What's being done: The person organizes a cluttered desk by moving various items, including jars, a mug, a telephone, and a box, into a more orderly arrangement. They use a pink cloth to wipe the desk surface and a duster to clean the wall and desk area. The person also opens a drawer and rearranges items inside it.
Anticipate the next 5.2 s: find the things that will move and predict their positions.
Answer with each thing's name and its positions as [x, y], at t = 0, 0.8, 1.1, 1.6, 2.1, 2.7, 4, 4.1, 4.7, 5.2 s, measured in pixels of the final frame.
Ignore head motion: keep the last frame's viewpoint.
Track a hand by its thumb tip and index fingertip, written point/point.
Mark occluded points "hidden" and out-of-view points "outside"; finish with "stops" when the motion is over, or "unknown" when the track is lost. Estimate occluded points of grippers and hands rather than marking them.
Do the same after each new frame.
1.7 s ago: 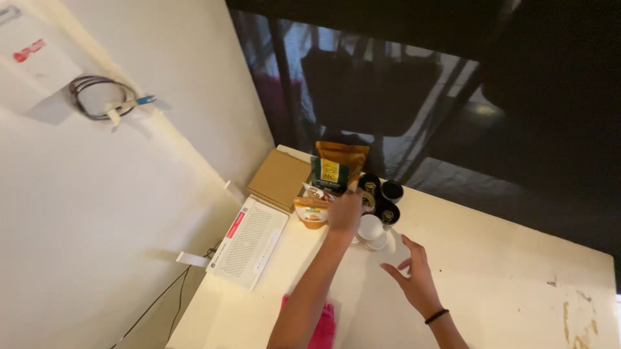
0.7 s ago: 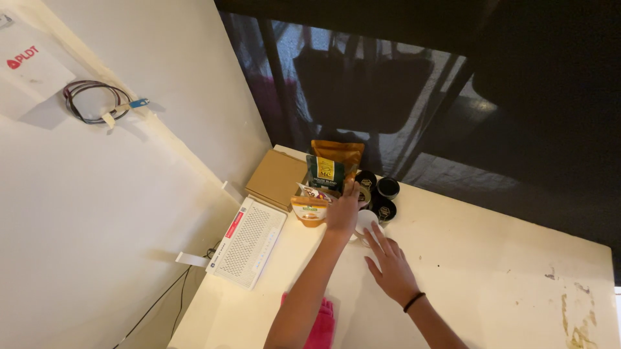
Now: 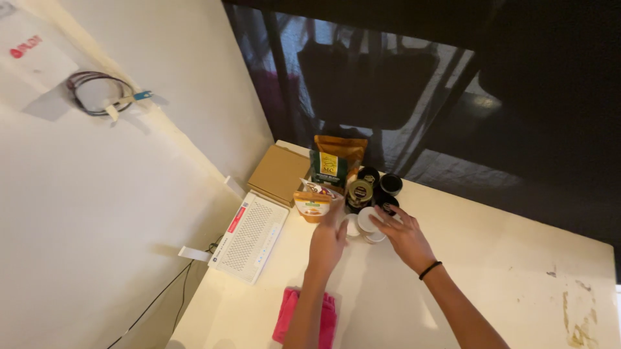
clear jar with grey lid: hidden hidden hidden hidden outside outside [369, 320] [392, 297] [396, 235] [396, 230]
left hand: [349, 218]/[344, 193] [349, 238]/[344, 221] [347, 238]/[344, 220] [336, 278]/[342, 280] outside outside [333, 315]/[353, 316] [339, 310]/[356, 309] [312, 327]/[325, 327] [311, 333]/[322, 331]
right hand: [388, 234]/[372, 216] [367, 232]/[363, 213] [372, 234]/[380, 208] unknown

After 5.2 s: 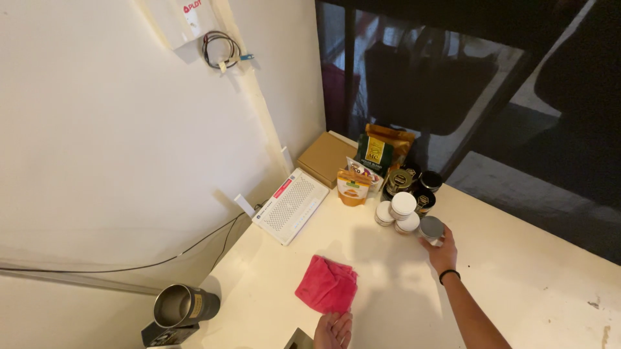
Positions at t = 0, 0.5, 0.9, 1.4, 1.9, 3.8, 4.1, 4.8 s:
green spray bottle: outside outside outside outside outside outside outside [410, 326]
clear spray bottle: outside outside outside outside outside outside outside [482, 335]
left hand: [330, 311]/[340, 313] [330, 313]/[339, 312] [331, 313]/[338, 312] [327, 314]/[333, 314] [308, 339]/[318, 330] outside unknown
right hand: [419, 238]/[440, 223] [417, 237]/[438, 223] [417, 240]/[438, 223] [416, 241]/[441, 225] [413, 245]/[456, 229] outside outside [487, 344]/[483, 316]

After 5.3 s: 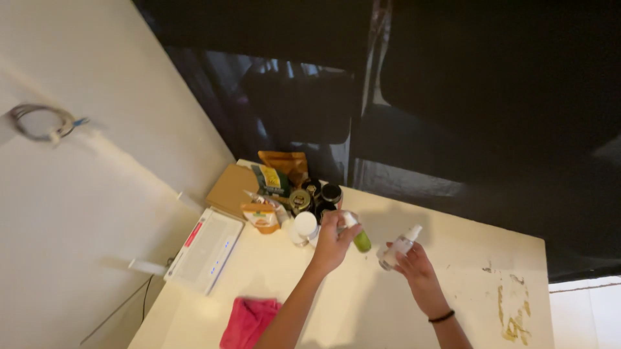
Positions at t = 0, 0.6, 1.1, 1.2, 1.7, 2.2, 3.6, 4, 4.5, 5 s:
green spray bottle: [358, 236] hidden hidden hidden hidden hidden hidden [358, 202] stops
clear spray bottle: [399, 249] [380, 207] [373, 198] [371, 196] [368, 196] [363, 194] [370, 199] stops
left hand: [359, 230]/[350, 217] [360, 192]/[363, 189] [359, 186]/[359, 181] [358, 185]/[360, 183] [356, 194]/[355, 186] [356, 189]/[356, 187] [359, 190]/[358, 177] [405, 281]/[398, 268] unknown
right hand: [401, 255]/[400, 241] [376, 211]/[380, 200] [365, 204]/[371, 191] [365, 203]/[371, 189] [370, 198]/[370, 190] [365, 197]/[365, 189] [373, 210]/[389, 187] [415, 265]/[395, 259] unknown

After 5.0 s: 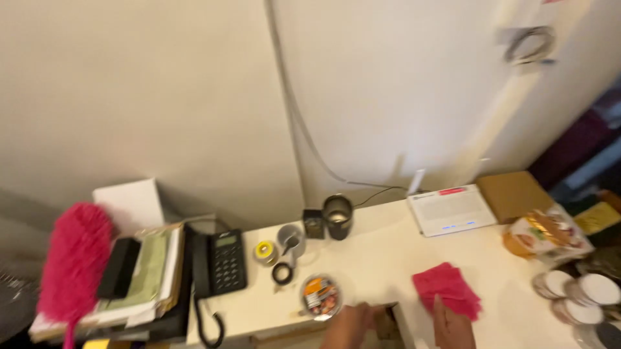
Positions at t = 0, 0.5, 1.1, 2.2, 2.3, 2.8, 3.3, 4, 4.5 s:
black steel tumbler: [338, 215] [338, 215] [335, 206] [470, 321] outside outside outside outside outside
small black printed box: [313, 224] [313, 224] [318, 218] [324, 227] [343, 227] outside outside outside outside
left hand: [372, 310]/[367, 316] [313, 273]/[302, 274] [314, 222]/[315, 201] [323, 228]/[322, 213] [346, 226]/[340, 211] outside/[553, 346] outside outside outside
right hand: [441, 316]/[439, 336] [371, 291]/[369, 277] [321, 223]/[358, 189] [446, 332]/[474, 316] outside outside outside outside outside

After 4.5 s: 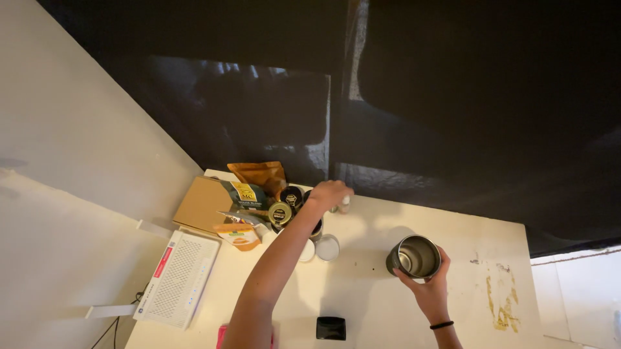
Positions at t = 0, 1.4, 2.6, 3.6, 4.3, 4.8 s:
clear spray bottle: [343, 204] [345, 221] [340, 226] [337, 232] stops
black steel tumbler: [414, 258] [410, 258] [364, 204] [336, 198] stops
left hand: [343, 200]/[348, 199] [339, 222]/[342, 221] [335, 233]/[346, 209] outside outside outside
right hand: [398, 271]/[433, 245] [396, 271]/[429, 244] [364, 221]/[375, 181] [352, 214]/[359, 179] outside [337, 318]/[347, 261]

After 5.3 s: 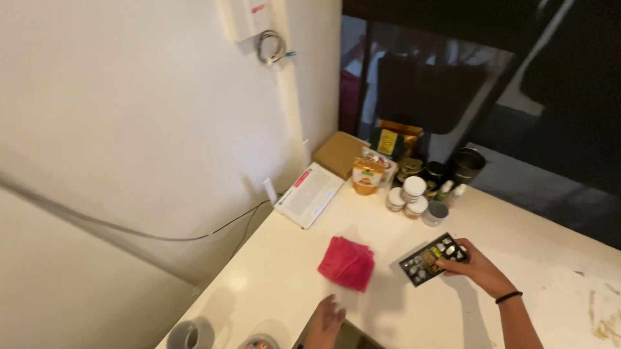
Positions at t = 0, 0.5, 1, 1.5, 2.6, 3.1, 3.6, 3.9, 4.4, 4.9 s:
small black printed box: [432, 259] [432, 280] [489, 192] [481, 185] hidden hidden hidden [474, 191] stops
grey cup with scoop: [190, 335] [190, 335] [190, 335] [190, 335] [190, 335] [191, 336] [192, 330] [198, 325] [277, 292] [350, 295]
left hand: [344, 315]/[328, 295] [423, 299]/[403, 276] [379, 301]/[363, 287] [366, 306]/[350, 301] outside/[288, 345] outside [206, 341]/[215, 340] [205, 341]/[215, 339] [275, 322]/[282, 321] [346, 329]/[349, 313]
right hand: [439, 258]/[450, 246] [455, 273]/[450, 263] [495, 195]/[503, 182] [482, 185]/[490, 171] [362, 279]/[378, 247] [348, 295]/[364, 264] [372, 302]/[390, 275] [373, 302]/[391, 275] [350, 310]/[351, 288] [333, 335]/[326, 317]

